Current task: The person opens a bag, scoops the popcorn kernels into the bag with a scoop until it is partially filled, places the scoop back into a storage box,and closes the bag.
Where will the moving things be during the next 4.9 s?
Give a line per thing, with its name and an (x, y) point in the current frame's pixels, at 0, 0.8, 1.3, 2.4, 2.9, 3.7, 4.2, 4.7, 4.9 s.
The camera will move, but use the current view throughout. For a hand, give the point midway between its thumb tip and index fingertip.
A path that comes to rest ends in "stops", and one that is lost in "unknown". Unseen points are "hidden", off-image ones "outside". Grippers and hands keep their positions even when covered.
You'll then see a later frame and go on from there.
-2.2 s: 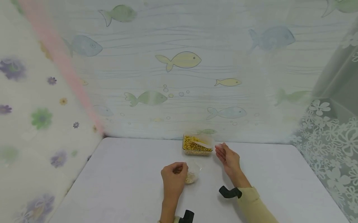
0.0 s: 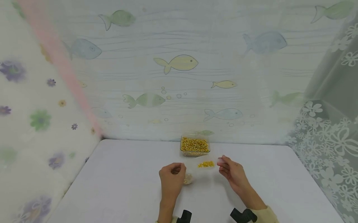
translucent plastic scoop: (204, 164) (203, 165) (202, 165) (213, 148) (209, 146) (203, 145) (202, 146) stops
right hand: (219, 158) (219, 156) (216, 157) (227, 144) (216, 142) (213, 142) (214, 145) stops

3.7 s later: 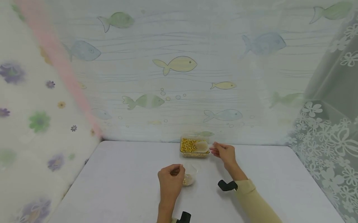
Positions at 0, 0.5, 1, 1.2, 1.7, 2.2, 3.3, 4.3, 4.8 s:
translucent plastic scoop: (203, 146) (202, 147) (201, 145) (200, 147) (200, 148) (200, 153) (202, 162) (200, 165) (199, 166)
right hand: (213, 143) (214, 146) (215, 147) (215, 148) (216, 149) (216, 151) (218, 157) (216, 155) (213, 159)

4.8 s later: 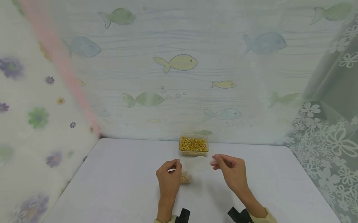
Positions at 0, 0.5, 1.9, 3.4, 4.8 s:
translucent plastic scoop: (199, 164) (199, 166) (223, 154) (205, 145) (202, 146)
right hand: (212, 157) (214, 158) (239, 149) (212, 140) (213, 143)

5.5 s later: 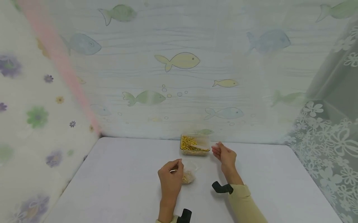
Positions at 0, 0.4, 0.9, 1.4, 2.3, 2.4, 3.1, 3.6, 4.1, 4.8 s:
translucent plastic scoop: (203, 144) (202, 143) (201, 142) (200, 145) (203, 161) (203, 161) (199, 166) (199, 165) (206, 155) (203, 145)
right hand: (216, 143) (216, 144) (217, 144) (217, 145) (215, 152) (216, 152) (210, 156) (213, 155) (225, 146) (211, 138)

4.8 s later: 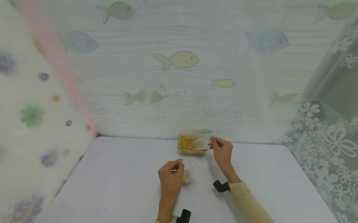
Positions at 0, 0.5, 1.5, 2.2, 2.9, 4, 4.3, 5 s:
translucent plastic scoop: (201, 144) (200, 145) (200, 143) (200, 141) (201, 143) (202, 163) (199, 166) (196, 167)
right hand: (209, 138) (210, 139) (211, 142) (216, 142) (217, 144) (217, 156) (212, 157) (208, 159)

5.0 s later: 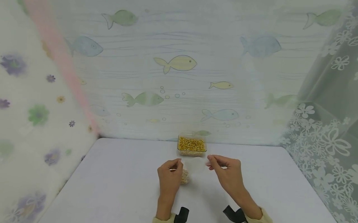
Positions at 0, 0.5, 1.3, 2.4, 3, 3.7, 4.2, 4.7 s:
translucent plastic scoop: (195, 165) (205, 149) (203, 139) (199, 143) (200, 142) (197, 139) (196, 144) (196, 157)
right hand: (206, 157) (221, 143) (210, 133) (211, 139) (212, 139) (213, 139) (214, 142) (211, 150)

